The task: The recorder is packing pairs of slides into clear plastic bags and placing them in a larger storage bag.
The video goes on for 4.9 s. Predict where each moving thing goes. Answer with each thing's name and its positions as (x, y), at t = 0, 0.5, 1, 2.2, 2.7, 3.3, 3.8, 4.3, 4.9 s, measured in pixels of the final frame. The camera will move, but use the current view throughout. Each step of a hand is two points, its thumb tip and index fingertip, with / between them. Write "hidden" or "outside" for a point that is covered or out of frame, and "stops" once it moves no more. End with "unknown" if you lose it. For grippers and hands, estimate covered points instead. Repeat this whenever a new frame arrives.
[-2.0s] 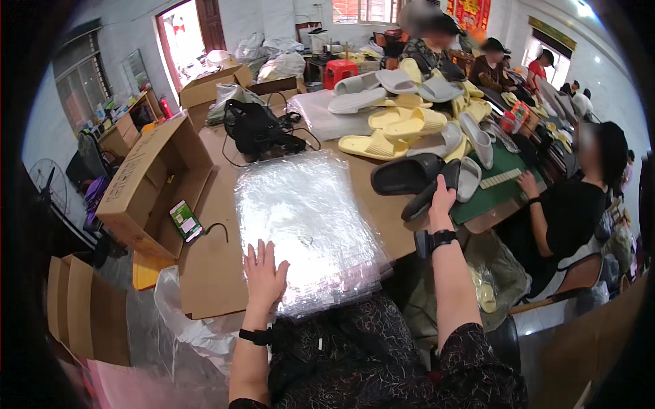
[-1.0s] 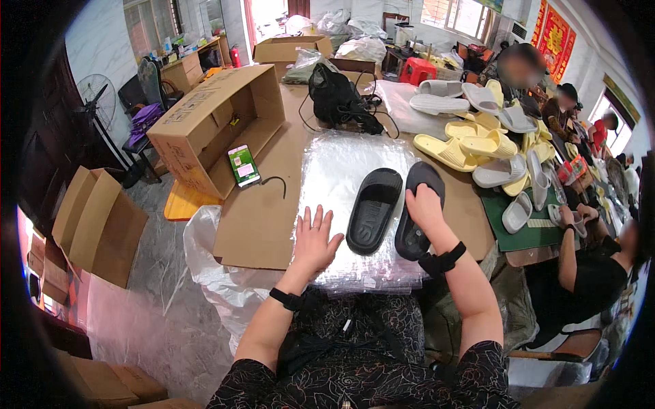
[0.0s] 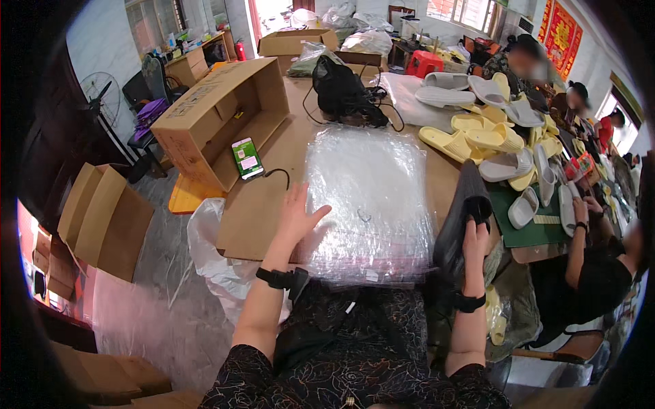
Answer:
pair of black slides: (463, 217) (489, 252) (485, 254) (416, 274) (407, 268) (394, 210) (392, 212) (402, 212) (500, 311)
clear plastic bag: (368, 204) (368, 204) (376, 209) (373, 207) (381, 206) (390, 215) (387, 218) (404, 213) (499, 309)
left hand: (328, 212)/(309, 184) (347, 233)/(340, 201) (368, 229)/(367, 224) (371, 223)/(379, 218) (393, 255)/(408, 233) (375, 275)/(391, 237) (345, 224)/(345, 202) (342, 227)/(334, 201) (345, 227)/(340, 202)
right hand: (469, 218)/(469, 227) (487, 253)/(485, 253) (481, 267)/(486, 255) (415, 287)/(425, 283) (406, 267)/(417, 267) (384, 259)/(396, 231) (397, 213)/(412, 217) (405, 206)/(412, 215) (478, 311)/(481, 313)

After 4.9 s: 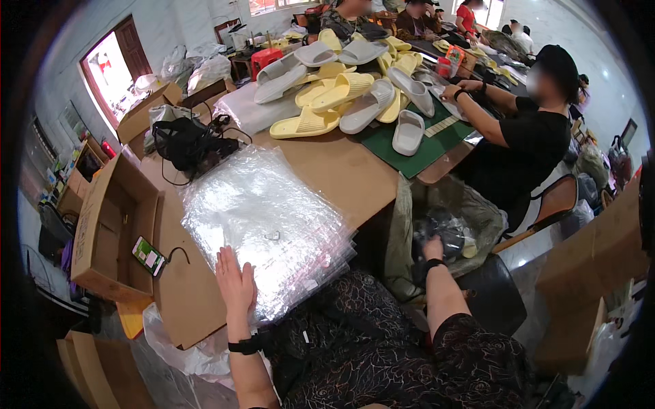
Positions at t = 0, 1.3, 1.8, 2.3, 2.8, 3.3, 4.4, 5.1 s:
pair of black slides: (440, 229) (462, 196) (462, 196) (462, 196) (462, 196) (462, 196) hidden hidden
clear plastic bag: (440, 227) (450, 205) (450, 205) (450, 205) (450, 205) (450, 205) hidden hidden
large green woven storage bag: (444, 235) (438, 232) (424, 232) (445, 211) (446, 232) (454, 239) (454, 232) (454, 232)
left hand: (246, 266)/(227, 248) (419, 279)/(432, 253) (387, 296)/(385, 295) (400, 209)/(403, 208) (423, 286)/(430, 256) (465, 300)/(477, 290) (437, 376)/(442, 370) (344, 268)/(344, 249)
right hand: (425, 239)/(429, 238) (456, 261)/(454, 255) (457, 247)/(454, 258) (498, 189)/(491, 183) (519, 222)/(511, 222) (525, 241)/(524, 245) (323, 32)/(314, 25) (341, 143)/(339, 140)

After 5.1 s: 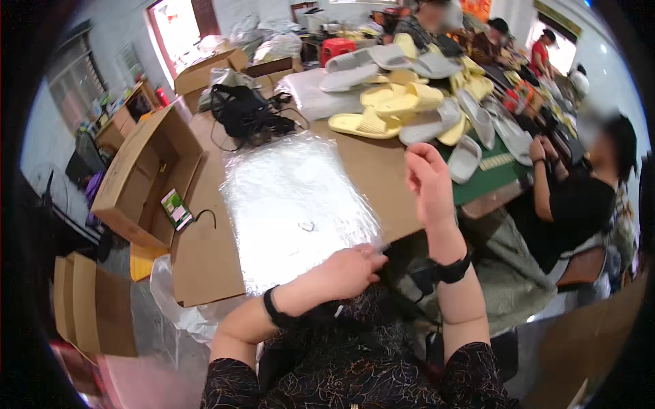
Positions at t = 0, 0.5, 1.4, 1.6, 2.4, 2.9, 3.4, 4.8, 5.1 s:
pair of yellow slides: (402, 98) (402, 98) (387, 91) (358, 122) (287, 231) (370, 204) (410, 235) (353, 228) (355, 224)
left hand: (374, 279)/(380, 259) (280, 270)/(267, 245) (283, 261)/(271, 236) (284, 260)/(272, 235) (276, 262)/(265, 237) (284, 268)/(268, 234) (301, 251)/(296, 237) (307, 260)/(301, 241) (222, 224)/(214, 215)
right hand: (408, 155)/(407, 151) (394, 106)/(396, 113) (409, 120)/(405, 102) (411, 120)/(395, 103) (294, 231)/(299, 212) (371, 204)/(374, 206) (416, 234)/(415, 220) (358, 228)/(355, 217) (361, 224)/(360, 219)

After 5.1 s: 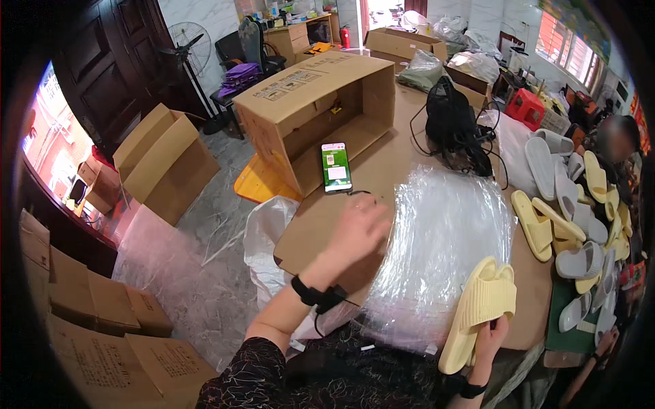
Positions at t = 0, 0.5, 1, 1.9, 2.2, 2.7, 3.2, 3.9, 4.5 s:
pair of yellow slides: (481, 309) (473, 306) (471, 308) (471, 307) (472, 308) (479, 303) (488, 318) (487, 318) (526, 350)
left hand: (384, 225)/(382, 209) (328, 157)/(330, 143) (330, 161)/(335, 145) (328, 158)/(333, 139) (341, 197)/(342, 173) (399, 289)/(413, 269) (410, 314)/(425, 294) (383, 267)/(386, 245) (419, 313)/(436, 290)
right hand: (486, 313)/(487, 308) (478, 314)/(480, 317) (472, 318)/(477, 318) (474, 316)/(478, 318) (474, 316)/(479, 318) (483, 312)/(487, 315) (494, 328)/(498, 324) (492, 326)/(497, 319) (525, 359)/(533, 350)

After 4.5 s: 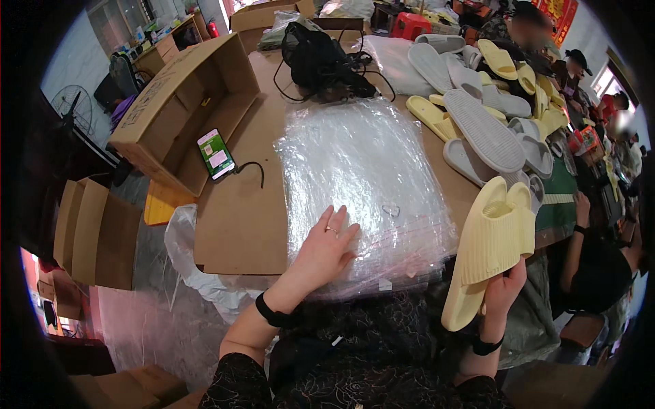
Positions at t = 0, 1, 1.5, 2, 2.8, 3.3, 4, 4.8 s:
pair of yellow slides: (491, 245) (416, 281) (440, 269) (426, 269) (409, 282) (396, 242) (378, 212) (390, 207)
clear plastic bag: (363, 196) (360, 187) (361, 186) (356, 191) (361, 190) (372, 201) (386, 215) (385, 209)
left hand: (354, 255)/(358, 225) (367, 224)/(368, 218) (375, 236)/(374, 231) (354, 235)/(354, 231) (362, 229)/(365, 222) (376, 262)/(391, 250) (341, 244)/(339, 216) (333, 240)/(322, 202)
right hand: (496, 254)/(500, 242) (426, 294)/(428, 273) (450, 279)/(454, 263) (437, 283)/(440, 266) (417, 289)/(428, 283) (390, 249)/(401, 244) (383, 316)/(381, 287) (409, 204)/(413, 207)

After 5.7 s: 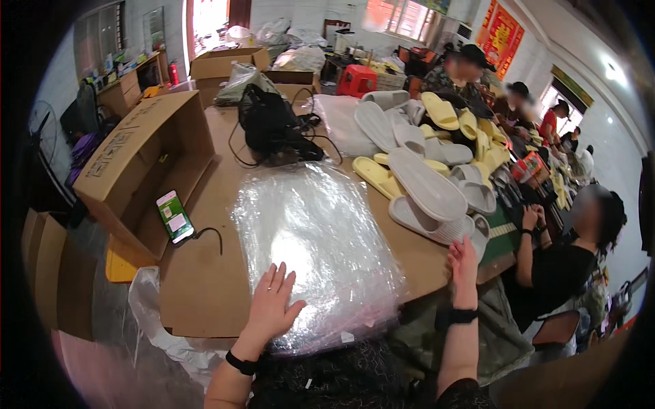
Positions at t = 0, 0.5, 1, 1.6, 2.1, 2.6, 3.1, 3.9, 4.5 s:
pair of light gray slides: (430, 197) (429, 166) (423, 245) (327, 252) (323, 240) (339, 246) (337, 245) (390, 258) (439, 300)
left hand: (303, 304)/(291, 274) (305, 306)/(294, 277) (311, 303)/(298, 273) (307, 303)/(295, 273) (310, 303)/(297, 273) (311, 304)/(298, 272) (307, 304)/(295, 272) (302, 307)/(293, 275) (317, 310)/(321, 286)
right hand: (467, 239)/(464, 237) (515, 156)/(503, 147) (495, 144)/(485, 114) (376, 279)/(375, 270) (319, 254)/(334, 218) (339, 239)/(349, 237) (341, 236)/(354, 243) (401, 261)/(398, 269) (449, 305)/(440, 301)

